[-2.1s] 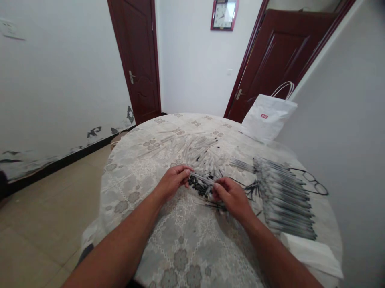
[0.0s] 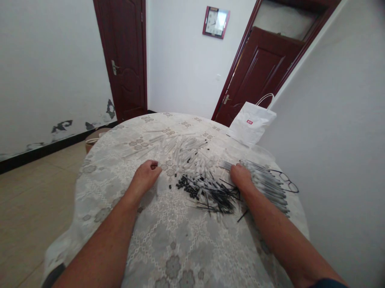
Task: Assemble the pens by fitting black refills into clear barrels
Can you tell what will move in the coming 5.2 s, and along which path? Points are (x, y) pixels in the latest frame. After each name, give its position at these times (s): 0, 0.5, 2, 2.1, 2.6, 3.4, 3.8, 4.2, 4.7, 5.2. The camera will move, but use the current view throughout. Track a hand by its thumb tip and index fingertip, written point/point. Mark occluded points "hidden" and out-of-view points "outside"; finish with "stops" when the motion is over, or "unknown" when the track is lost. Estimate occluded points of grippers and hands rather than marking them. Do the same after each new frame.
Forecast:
clear pen barrel: hidden hidden (182, 173) (185, 175) (190, 179) (194, 188) (185, 173) (173, 166) (171, 168) (180, 173)
black pen refill: hidden hidden (215, 182) (214, 184) (223, 193) hidden hidden hidden hidden hidden
left hand: (159, 169)/(159, 165) (166, 162)/(166, 160) (187, 173)/(190, 174) (190, 176)/(192, 176) (195, 181)/(196, 180) (203, 195)/(205, 192) (185, 173)/(189, 173) (174, 165)/(178, 166) (179, 168)/(181, 169) (188, 176)/(189, 174)
right hand: (235, 170)/(234, 172) (232, 170)/(232, 172) (209, 184)/(209, 182) (209, 186)/(209, 184) (207, 189)/(205, 187) (212, 188)/(201, 183) (218, 183)/(212, 177) (204, 192)/(200, 192) (194, 200)/(194, 201) (204, 187)/(202, 184)

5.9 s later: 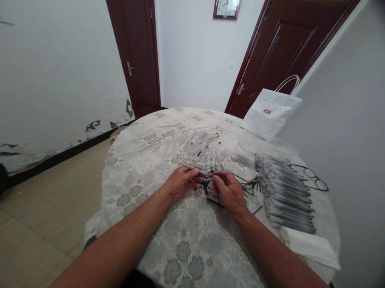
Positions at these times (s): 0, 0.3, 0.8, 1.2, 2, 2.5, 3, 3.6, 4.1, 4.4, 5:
clear pen barrel: (193, 168) (194, 168) (194, 170) (195, 171) (197, 173) (197, 173) (195, 173) (197, 173) (203, 169) (204, 170) (214, 167)
left hand: (199, 171)/(201, 170) (201, 173)/(203, 172) (203, 174)/(205, 172) (204, 176)/(206, 174) (205, 178)/(206, 176) (205, 179)/(207, 176) (205, 179)/(207, 177) (205, 179)/(207, 177) (198, 169)/(199, 168) (199, 171)/(200, 169) (202, 181)/(203, 179)
right hand: (215, 177)/(214, 176) (212, 180)/(212, 177) (211, 181)/(212, 177) (213, 180)/(211, 181) (217, 179)/(212, 184) (216, 181)/(213, 189) (214, 182)/(212, 190) (214, 182)/(213, 190) (221, 177)/(218, 184) (218, 180)/(216, 173) (225, 176)/(223, 172)

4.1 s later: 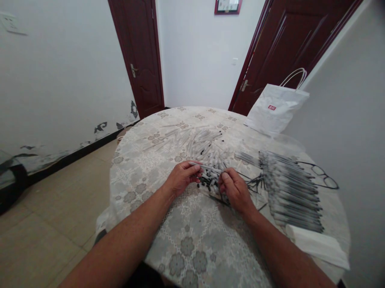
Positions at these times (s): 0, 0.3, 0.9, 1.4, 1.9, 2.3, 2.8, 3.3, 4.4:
clear pen barrel: (205, 166) (206, 168) (216, 164) (213, 164) (206, 168) (205, 168) (202, 169) (205, 172) (240, 154)
left hand: (200, 167)/(201, 166) (201, 168)/(202, 167) (205, 179)/(206, 176) (192, 163)/(193, 161) (190, 161)/(193, 158) (193, 161)/(193, 157) (192, 158)/(193, 159) (193, 159)/(194, 159) (198, 171)/(200, 170)
right hand: (223, 175)/(220, 182) (220, 177)/(218, 171) (227, 173)/(225, 169) (227, 174)/(224, 171) (221, 179)/(218, 176) (217, 181)/(215, 177) (215, 183)/(210, 180) (213, 181)/(213, 184) (246, 157)/(245, 156)

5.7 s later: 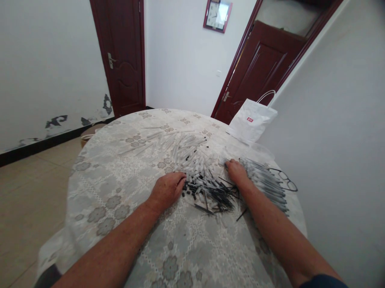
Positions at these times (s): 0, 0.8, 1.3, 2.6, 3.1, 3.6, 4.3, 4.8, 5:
clear pen barrel: hidden hidden hidden hidden (163, 164) (175, 172) (178, 173) (190, 185) (194, 194)
black pen refill: hidden hidden hidden (214, 180) (217, 179) (216, 177) (211, 174) (200, 195) hidden
left hand: (185, 180)/(186, 180) (184, 180)/(185, 180) (177, 176)/(179, 175) (169, 160)/(166, 158) (167, 167)/(166, 167) (174, 170)/(173, 170) (176, 172)/(176, 171) (188, 181)/(188, 180) (195, 190)/(195, 192)
right hand: (229, 167)/(228, 168) (233, 168)/(228, 166) (214, 191)/(214, 189) (220, 185)/(225, 170) (226, 176)/(228, 166) (236, 173)/(233, 172) (234, 174)/(231, 173) (204, 199)/(203, 197) (201, 210)/(202, 209)

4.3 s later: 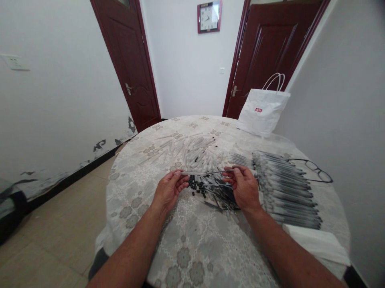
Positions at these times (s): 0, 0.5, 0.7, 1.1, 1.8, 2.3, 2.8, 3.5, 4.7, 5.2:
clear pen barrel: (183, 174) (194, 183) (197, 192) (186, 180) (170, 174) (180, 178) (184, 179) stops
black pen refill: (214, 172) (205, 192) hidden hidden hidden hidden hidden hidden hidden hidden
left hand: (181, 173)/(182, 172) (190, 180)/(192, 179) (197, 188)/(199, 189) (183, 176)/(185, 178) (171, 171)/(174, 173) (184, 176)/(184, 176) (189, 180)/(187, 178) (190, 180)/(188, 179) (192, 182)/(189, 183) (193, 182)/(190, 182)
right hand: (235, 169)/(234, 168) (208, 195)/(208, 193) (205, 205)/(207, 204) (205, 189)/(207, 192) (203, 195)/(200, 194) (201, 186)/(202, 183) (200, 187)/(202, 184) (201, 187)/(202, 184) (203, 187)/(203, 197) (204, 186)/(204, 196)

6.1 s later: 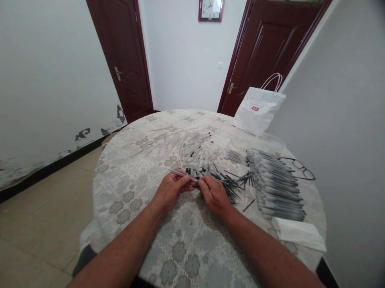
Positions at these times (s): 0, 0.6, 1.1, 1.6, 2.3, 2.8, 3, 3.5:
clear pen barrel: (185, 175) (187, 175) (191, 176) (206, 160) (203, 162) (197, 166) (195, 168) (192, 168)
left hand: (191, 177)/(188, 177) (186, 174)/(186, 173) (189, 175)/(189, 174) (181, 171)/(181, 169) (177, 176)/(182, 170) (182, 166)/(182, 161) (178, 162)/(180, 157) (178, 162)/(179, 157)
right hand: (200, 182)/(200, 189) (205, 176)/(202, 188) (203, 181)/(201, 179) (219, 168)/(214, 166) (217, 171)/(212, 168) (213, 173)/(209, 171) (212, 175)/(208, 172) (207, 178)/(203, 175)

